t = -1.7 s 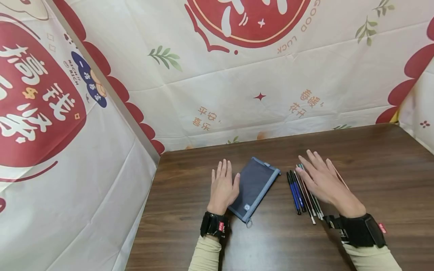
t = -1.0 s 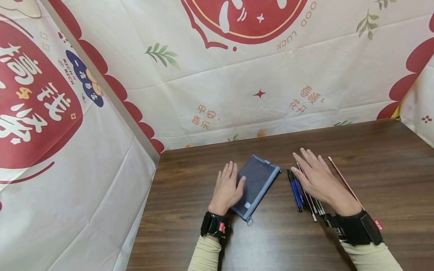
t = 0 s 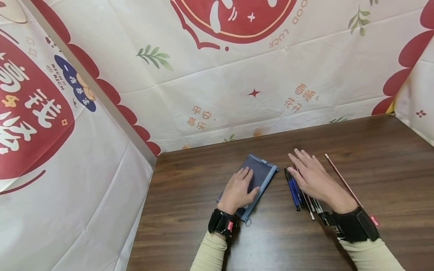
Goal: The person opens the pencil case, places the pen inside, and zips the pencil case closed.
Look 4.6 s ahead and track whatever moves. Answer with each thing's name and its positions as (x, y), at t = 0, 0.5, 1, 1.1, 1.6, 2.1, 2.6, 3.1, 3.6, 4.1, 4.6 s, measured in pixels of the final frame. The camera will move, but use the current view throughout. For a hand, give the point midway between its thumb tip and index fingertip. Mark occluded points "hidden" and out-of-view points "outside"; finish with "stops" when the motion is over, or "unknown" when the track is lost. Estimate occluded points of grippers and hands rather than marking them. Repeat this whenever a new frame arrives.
right hand: (297, 162) (297, 164) (296, 165) (296, 165) (296, 165) (296, 167) (296, 167) (297, 168) (301, 170) (309, 172) (323, 167)

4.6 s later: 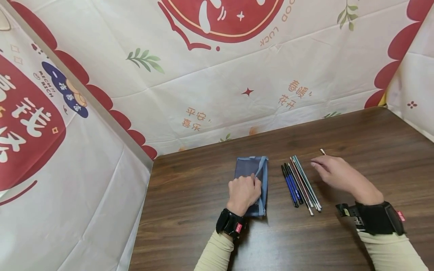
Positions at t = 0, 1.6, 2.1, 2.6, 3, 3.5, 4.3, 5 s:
red pencil: (323, 153) hidden hidden (324, 171) (318, 169) (307, 167) (296, 170) (280, 177)
left hand: (260, 185) (259, 171) (259, 171) stops

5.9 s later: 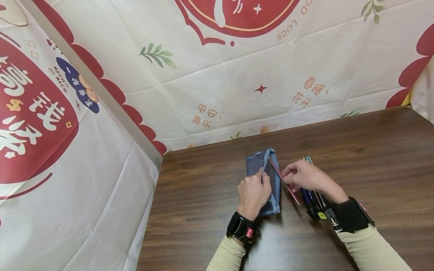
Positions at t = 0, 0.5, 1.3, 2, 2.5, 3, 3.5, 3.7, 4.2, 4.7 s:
red pencil: (283, 180) (280, 179) (276, 183) (274, 187) hidden hidden hidden hidden hidden hidden
left hand: (271, 169) (272, 170) (271, 170) (272, 179) (270, 178) (270, 178) (271, 177) (270, 176) (269, 169) (269, 169)
right hand: (290, 179) (286, 177) (281, 176) (279, 177) (279, 175) (291, 169) (307, 165) (310, 165) (322, 164) (329, 173)

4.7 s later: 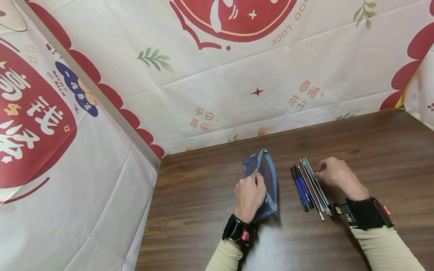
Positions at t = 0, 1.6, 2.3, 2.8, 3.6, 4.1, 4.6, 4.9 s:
teal pencil: (319, 184) hidden (320, 184) (321, 179) (319, 168) (317, 159) (316, 155) (316, 152)

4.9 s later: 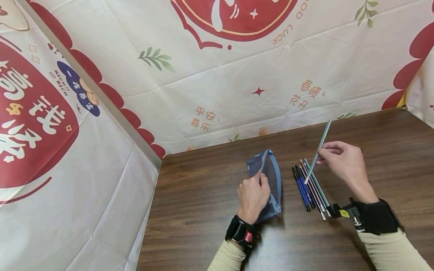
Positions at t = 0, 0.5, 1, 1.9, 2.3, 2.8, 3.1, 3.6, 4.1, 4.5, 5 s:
teal pencil: (318, 152) (312, 152) (306, 154) (294, 160) (287, 164) (282, 168) (281, 171) (279, 173) (278, 175) (277, 176) (275, 177)
right hand: (327, 149) (322, 149) (316, 150) (303, 157) (296, 161) (291, 165) (290, 167) (287, 171) (286, 173) (285, 174) (284, 176)

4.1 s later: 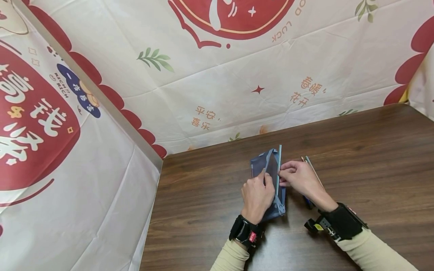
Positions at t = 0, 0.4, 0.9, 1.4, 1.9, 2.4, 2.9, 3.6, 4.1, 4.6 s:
right hand: (287, 171) (286, 172) (285, 174) (288, 171) (295, 171) (306, 166) (315, 165) (322, 168) (325, 171) (327, 175)

